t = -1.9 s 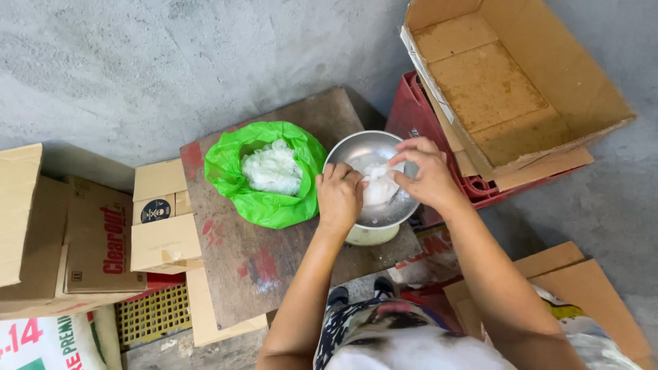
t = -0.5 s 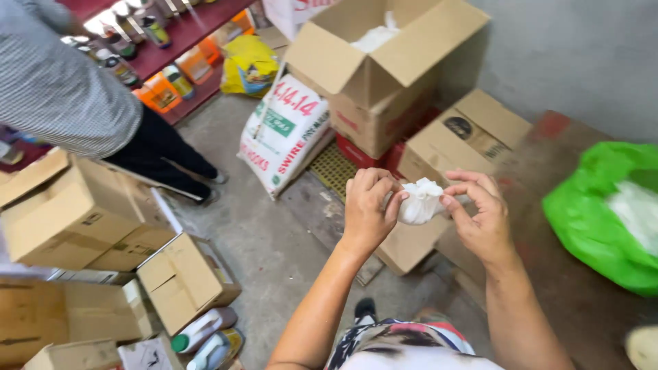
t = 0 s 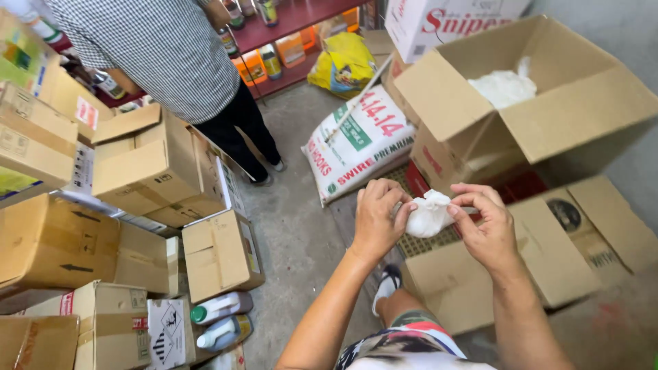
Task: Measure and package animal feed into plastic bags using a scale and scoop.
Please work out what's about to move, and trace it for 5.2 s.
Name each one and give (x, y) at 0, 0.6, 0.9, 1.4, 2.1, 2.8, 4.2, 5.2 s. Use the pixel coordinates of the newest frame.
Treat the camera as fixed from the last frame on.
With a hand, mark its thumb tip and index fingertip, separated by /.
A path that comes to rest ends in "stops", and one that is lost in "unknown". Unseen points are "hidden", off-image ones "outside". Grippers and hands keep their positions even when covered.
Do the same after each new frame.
small filled white plastic bag: (429, 215) (446, 119) (474, 115) (493, 78) (484, 79) hidden hidden hidden
left hand: (413, 209)/(406, 204) (435, 111)/(430, 105) (467, 102)/(464, 96) (491, 64)/(491, 55) (491, 69)/(497, 62) (532, 111)/(538, 109) outside outside
right hand: (451, 210)/(452, 206) (466, 121)/(468, 117) (491, 125)/(494, 123) (505, 91)/(509, 89) (487, 92)/(496, 84) (531, 123)/(549, 117) outside outside

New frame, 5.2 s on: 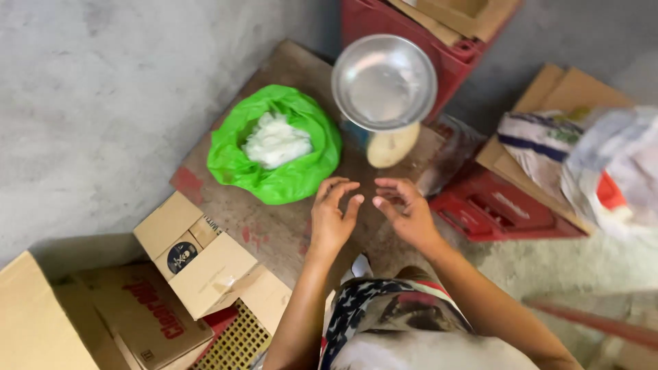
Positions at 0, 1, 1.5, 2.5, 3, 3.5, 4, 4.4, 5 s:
clear open plastic bag: hidden hidden (271, 139) (321, 181) (404, 199) (504, 218) (507, 232) (519, 238) (516, 231)
left hand: (358, 196)/(354, 183) (286, 170)/(282, 162) (254, 140)/(253, 145) (310, 186)/(313, 185) (402, 195)/(398, 193) (477, 230)/(476, 219) (488, 214)/(493, 213) (487, 229)/(489, 223) (485, 239)/(486, 225)
right hand: (377, 203)/(378, 183) (310, 183)/(293, 163) (314, 168)/(301, 145) (329, 175)/(321, 164) (413, 202)/(409, 184) (529, 194)/(522, 192) (530, 232)/(525, 233) (561, 236)/(551, 223) (559, 216)/(545, 212)

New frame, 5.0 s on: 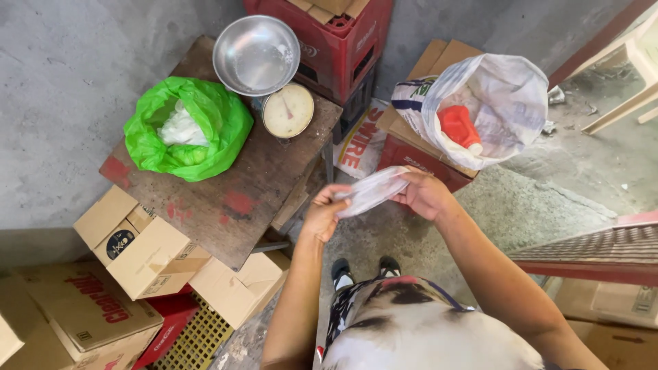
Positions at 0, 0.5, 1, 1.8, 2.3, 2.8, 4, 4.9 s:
clear open plastic bag: (371, 191) (382, 165) (394, 172) (348, 137) (243, 65) (245, 61) (263, 39) (263, 39)
red plastic scoop: (459, 126) (459, 126) (459, 126) (459, 126) (459, 126) (459, 126) (444, 111) (465, 85)
left hand: (350, 202)/(347, 190) (358, 180)/(357, 159) (370, 182)/(360, 177) (317, 157)/(321, 139) (230, 82)/(221, 68) (247, 81)/(234, 64) (431, 85)/(424, 72) (425, 69)/(424, 59)
right hand: (400, 172)/(391, 170) (410, 179)/(404, 168) (429, 181)/(411, 172) (382, 143)/(373, 121) (281, 64)/(264, 47) (282, 67)/(261, 52) (445, 126)/(456, 96) (475, 92)/(472, 80)

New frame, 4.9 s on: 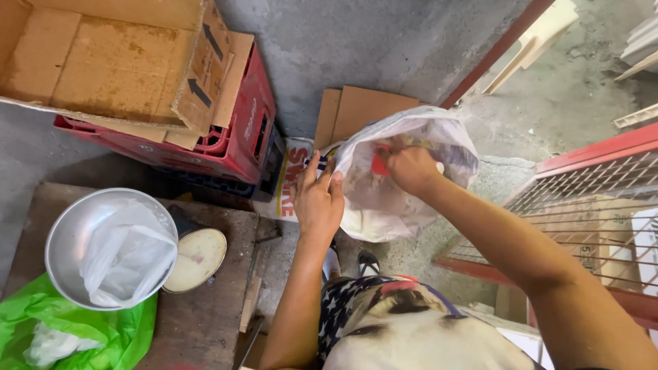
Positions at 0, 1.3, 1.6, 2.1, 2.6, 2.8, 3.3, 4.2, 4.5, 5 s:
red plastic scoop: (382, 162) (372, 181) (382, 177) (392, 187) (385, 185) (371, 183) (371, 191) (405, 231) (384, 261) (180, 307)
left hand: (338, 177)/(332, 161) (343, 192)/(336, 171) (337, 184)/(329, 168) (339, 186)/(333, 170) (341, 188)/(335, 170) (342, 188)/(336, 170) (342, 191)/(336, 172) (315, 226)/(301, 206) (259, 281)/(238, 265) (139, 319)/(114, 306)
right hand: (394, 163)/(387, 149) (382, 188)/(380, 168) (394, 181)/(394, 172) (399, 185)/(402, 179) (394, 193)/(401, 188) (380, 189)/(387, 183) (381, 200)/(390, 196) (438, 238)/(440, 224) (422, 259)/(420, 242) (212, 298)/(213, 276)

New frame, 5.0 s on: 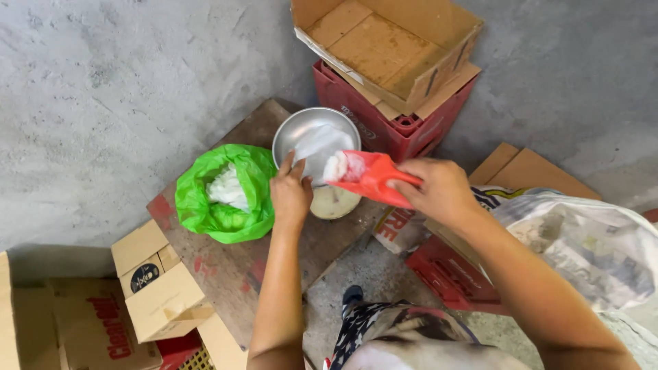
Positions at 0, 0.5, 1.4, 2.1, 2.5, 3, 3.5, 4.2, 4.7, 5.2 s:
red plastic scoop: (370, 176) (324, 147) (576, 268) (552, 238) (499, 230) (510, 216) (535, 216) (539, 227) (518, 220) (537, 228)
left hand: (308, 180)/(304, 160) (292, 163)/(296, 143) (474, 223)/(477, 200) (490, 223)/(469, 219) (495, 224)/(480, 225) (503, 220)/(488, 221) (504, 217)/(490, 221) (500, 217)/(488, 222) (501, 219)/(488, 224) (497, 219)/(480, 223)
right hand: (392, 185)/(399, 173) (338, 156)/(341, 156) (612, 290)/(619, 286) (569, 247)/(577, 245) (506, 217)/(509, 217) (512, 216)/(518, 216) (542, 222)/(551, 226) (547, 233)/(555, 239) (524, 227)/(532, 228) (551, 241)/(560, 237)

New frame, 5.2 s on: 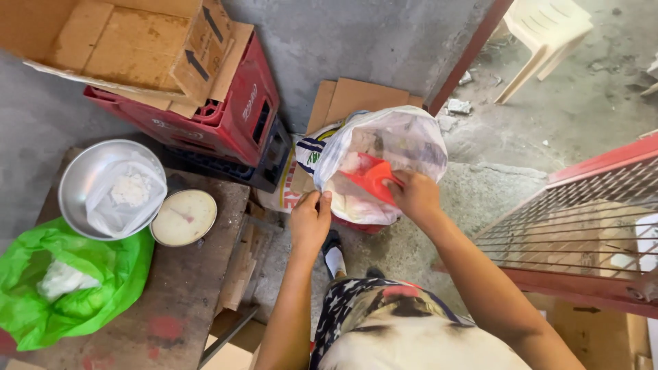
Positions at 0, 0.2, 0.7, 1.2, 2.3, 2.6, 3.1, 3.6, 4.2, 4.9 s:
red plastic scoop: (372, 177) (387, 191) (377, 233) (174, 252) (281, 202) (414, 199) (371, 168) (371, 194) (362, 186) (391, 178)
left hand: (328, 193)/(320, 202) (326, 203)/(319, 210) (286, 248)/(282, 250) (136, 266)/(115, 248) (190, 224)/(178, 211) (305, 202)/(298, 187) (328, 187)/(326, 184) (326, 170)/(324, 168) stops
right hand: (386, 183)/(392, 174) (404, 200)/(412, 190) (407, 238)/(412, 218) (192, 249)/(198, 231) (307, 207)/(312, 192) (443, 201)/(450, 188) (380, 166)/(388, 168) (379, 190)/(388, 188) (371, 183)/(377, 179) (395, 179)/(405, 177)

